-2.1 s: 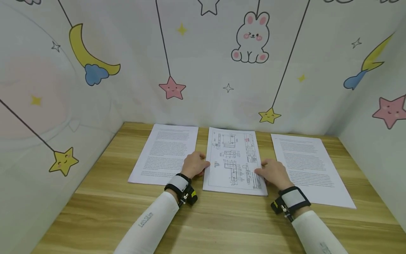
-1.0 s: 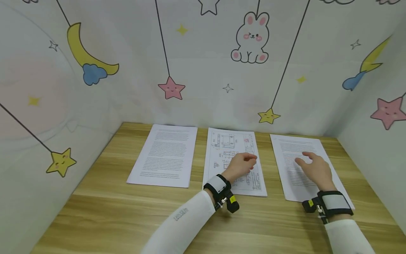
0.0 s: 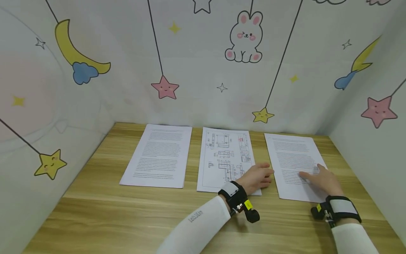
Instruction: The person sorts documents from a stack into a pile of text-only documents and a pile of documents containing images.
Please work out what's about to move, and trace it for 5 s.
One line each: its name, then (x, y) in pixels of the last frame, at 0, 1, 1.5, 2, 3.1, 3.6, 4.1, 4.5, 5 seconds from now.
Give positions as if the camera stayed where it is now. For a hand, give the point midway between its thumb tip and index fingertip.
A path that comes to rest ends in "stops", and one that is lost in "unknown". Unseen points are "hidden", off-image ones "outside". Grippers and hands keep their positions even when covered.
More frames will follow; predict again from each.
printed text pages: (296, 165) (294, 164) (294, 164) (294, 163) (282, 147) (268, 149) (260, 149) (246, 148) (229, 149)
left hand: (267, 167) (271, 170) (272, 171) (275, 175) (250, 159) (239, 159) (214, 145) (213, 143) (209, 151)
right hand: (305, 169) (306, 169) (303, 170) (300, 169) (302, 151) (280, 153) (272, 153) (259, 151) (248, 147)

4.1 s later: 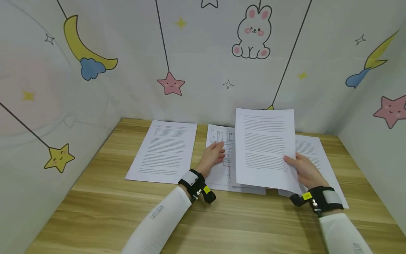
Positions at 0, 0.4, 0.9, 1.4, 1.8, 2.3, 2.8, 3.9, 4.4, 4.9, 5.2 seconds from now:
printed text pages: (266, 148) (251, 146) (233, 147) (212, 141) (187, 142) (166, 147) (165, 150) stops
left hand: (219, 143) (218, 141) (213, 148) (193, 143) (169, 143) (148, 144) (143, 145) (174, 137) (220, 147) (266, 167) (275, 172)
right hand: (278, 152) (265, 150) (253, 145) (233, 143) (208, 148) (185, 159) (182, 171) (225, 152) (272, 152) (313, 166) (318, 169)

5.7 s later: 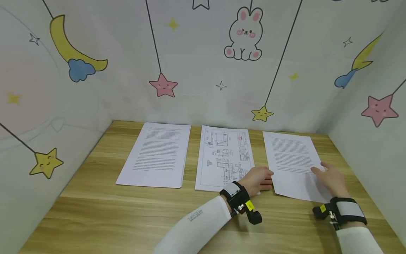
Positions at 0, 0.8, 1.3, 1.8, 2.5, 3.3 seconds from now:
single sheet with short text: (294, 164) (292, 163) (289, 161) (283, 149) (238, 138) (184, 140)
left hand: (267, 170) (270, 172) (270, 171) (254, 163) (206, 146) (154, 148)
right hand: (315, 164) (314, 168) (310, 166) (299, 159) (253, 150) (202, 147)

